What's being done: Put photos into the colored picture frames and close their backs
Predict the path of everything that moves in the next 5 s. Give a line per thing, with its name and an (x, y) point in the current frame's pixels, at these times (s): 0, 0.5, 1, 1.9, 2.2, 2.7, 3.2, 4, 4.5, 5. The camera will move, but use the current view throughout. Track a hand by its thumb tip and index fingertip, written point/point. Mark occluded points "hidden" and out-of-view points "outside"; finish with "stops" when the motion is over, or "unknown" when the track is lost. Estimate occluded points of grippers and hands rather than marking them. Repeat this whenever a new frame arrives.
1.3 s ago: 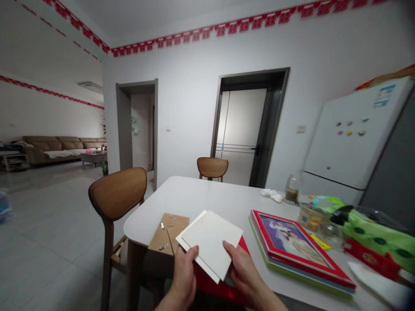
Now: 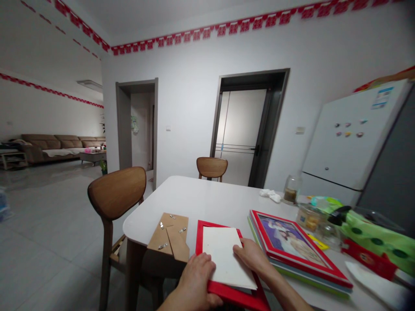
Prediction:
red picture frame: (227, 264) (225, 261) (229, 261) (225, 259) (223, 257) (225, 260) (225, 260) (222, 257) (221, 261) (222, 264)
brown frame backing board: (170, 235) (170, 235) (171, 233) (227, 256) (225, 254) (226, 257) (226, 258) (222, 250) (216, 252) (216, 261)
left hand: outside/(216, 266) (220, 307)/(217, 267) (155, 252)/(161, 237) (216, 279)/(216, 277) (221, 301)/(219, 274) (218, 299)/(217, 278) (219, 297)/(216, 272) (216, 295)/(213, 275) (216, 304)/(213, 278) outside/(212, 286)
right hand: (237, 245)/(235, 246) (235, 252)/(237, 246) (180, 256)/(183, 243) (242, 283)/(237, 266) (241, 286)/(235, 268) (235, 252)/(233, 250) (239, 255)/(236, 259) (221, 278)/(213, 268) (208, 252)/(204, 252) (214, 235)/(213, 236)

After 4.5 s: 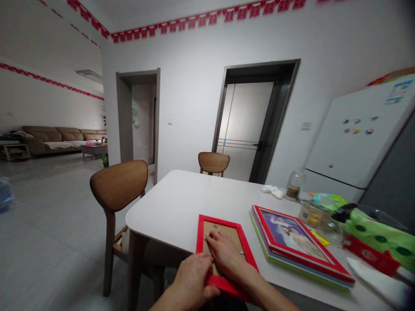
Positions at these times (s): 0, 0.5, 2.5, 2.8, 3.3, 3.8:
red picture frame: (224, 254) (225, 257) (299, 231) (296, 232) (228, 206) (219, 202)
couple photo with white back: hidden hidden (299, 228) (295, 230) (228, 203) (219, 199)
brown frame backing board: (224, 247) (223, 257) hidden hidden hidden hidden
red frame with purple photo: (294, 237) (294, 237) (294, 237) (319, 260) (239, 219) (230, 203)
light blue picture frame: (303, 269) (303, 269) (303, 269) (305, 268) (230, 228) (220, 219)
green picture frame: (303, 275) (303, 275) (303, 275) (304, 274) (228, 233) (218, 226)
left hand: (218, 295)/(216, 270) (219, 303)/(215, 278) (282, 240)/(279, 230) (278, 248)/(278, 238) (209, 221)/(212, 213) (200, 208)/(194, 198)
right hand: (210, 245)/(206, 245) (217, 229)/(215, 230) (316, 232)/(319, 238) (324, 242)/(317, 248) (243, 215)/(238, 215) (238, 201)/(238, 195)

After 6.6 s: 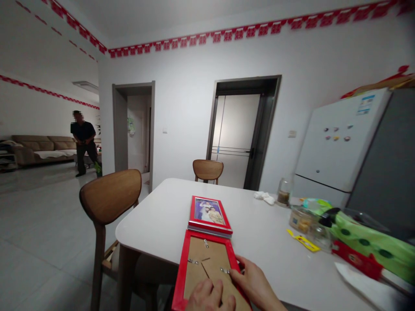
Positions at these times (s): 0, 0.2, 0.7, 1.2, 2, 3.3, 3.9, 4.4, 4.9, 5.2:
red picture frame: (209, 272) (210, 269) (214, 269) (214, 266) (213, 267) (219, 276) (222, 282) (218, 268) stops
couple photo with white back: (211, 208) (211, 208) (211, 208) (211, 208) (211, 208) (211, 208) (211, 208) (217, 261) (211, 255) (214, 254)
brown frame backing board: (209, 270) (210, 265) (213, 265) (212, 263) (210, 265) (214, 259) (209, 253) (184, 242) (170, 240) (161, 239)
left hand: (225, 300)/(232, 295) (230, 302)/(232, 287) (193, 262)/(189, 241) (194, 262)/(190, 243) (194, 260)/(191, 243) (199, 252)/(195, 239) (195, 241)/(192, 247) (172, 231)/(169, 237) unknown
right hand: (233, 266)/(226, 255) (234, 264)/(229, 253) (230, 256)/(226, 255) (219, 251)/(216, 244) (208, 241)/(204, 236) (221, 259)/(214, 244) (225, 242)/(220, 240) (226, 272)/(223, 280) (202, 281)/(198, 262) (217, 279)/(211, 275)

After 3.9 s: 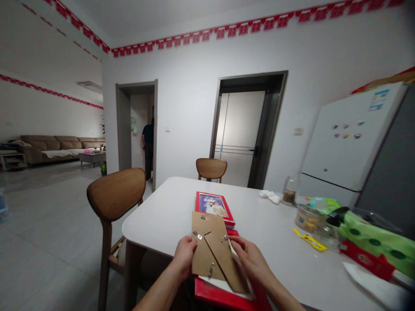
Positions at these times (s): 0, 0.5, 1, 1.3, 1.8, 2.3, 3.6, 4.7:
red picture frame: (227, 278) (223, 265) (220, 263) (220, 263) (221, 262) (221, 260) (226, 264) (229, 266)
couple photo with white back: (227, 282) (221, 258) (216, 252) (219, 251) (219, 252) (220, 252) (200, 242) (199, 251)
brown frame backing board: (214, 250) (189, 239) (175, 237) (167, 236) stops
left hand: (200, 238)/(197, 244) (176, 228)/(174, 234) unknown
right hand: (230, 240)/(224, 237) (230, 269)/(228, 276) (207, 276)/(203, 258) (222, 275)/(216, 272) (218, 270)/(213, 269) (221, 277)/(218, 281) (251, 254)/(253, 247) (248, 255)/(246, 249)

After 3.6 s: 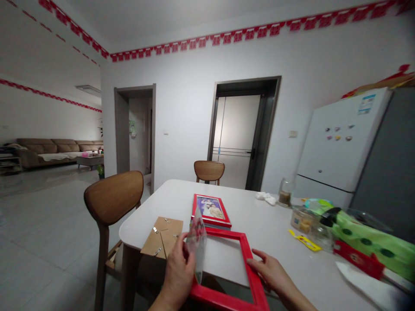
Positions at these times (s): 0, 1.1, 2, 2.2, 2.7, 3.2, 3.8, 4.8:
couple photo with white back: (197, 244) (196, 253) (233, 265) (227, 261) (226, 259) (223, 264) (225, 264) hidden
brown frame backing board: (163, 238) (163, 238) (163, 238) (163, 238) (163, 238) (163, 238) (167, 236) (225, 263)
left hand: (191, 255)/(190, 235) (190, 272)/(200, 256) (211, 290)/(207, 257) outside/(215, 274) outside/(214, 275) outside/(216, 284) (151, 253)/(159, 241) outside/(223, 280)
right hand: (248, 256)/(249, 249) (244, 257)/(243, 251) (242, 256)/(234, 247) (236, 254)/(228, 246) (236, 249)/(229, 247) (234, 256)/(237, 254) (172, 257)/(175, 245) (242, 292)/(237, 277)

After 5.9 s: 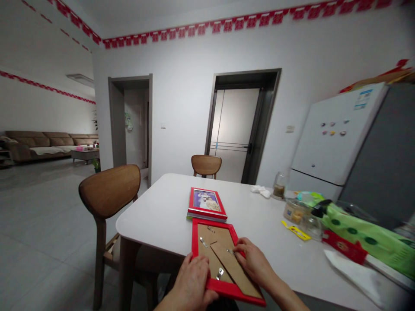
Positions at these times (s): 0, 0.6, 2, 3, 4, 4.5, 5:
red picture frame: (220, 258) (217, 256) (215, 255) (224, 248) (273, 245) (270, 243) (270, 243)
brown frame backing board: (220, 256) (217, 250) (213, 250) (225, 246) hidden hidden hidden
red frame with purple photo: (206, 201) (206, 201) (206, 201) (206, 201) (206, 201) (206, 201) (206, 211)
left hand: (217, 294)/(212, 263) (214, 295)/(211, 266) (212, 299)/(209, 268) (231, 290)/(232, 266) (255, 269)/(253, 243) (199, 226)/(196, 218) (198, 213)/(198, 212)
right hand: (236, 250)/(232, 254) (222, 287)/(214, 276) (203, 246)/(199, 246) (251, 239)/(244, 238) (295, 246)/(291, 245) (221, 220)/(218, 210) (205, 228)/(201, 222)

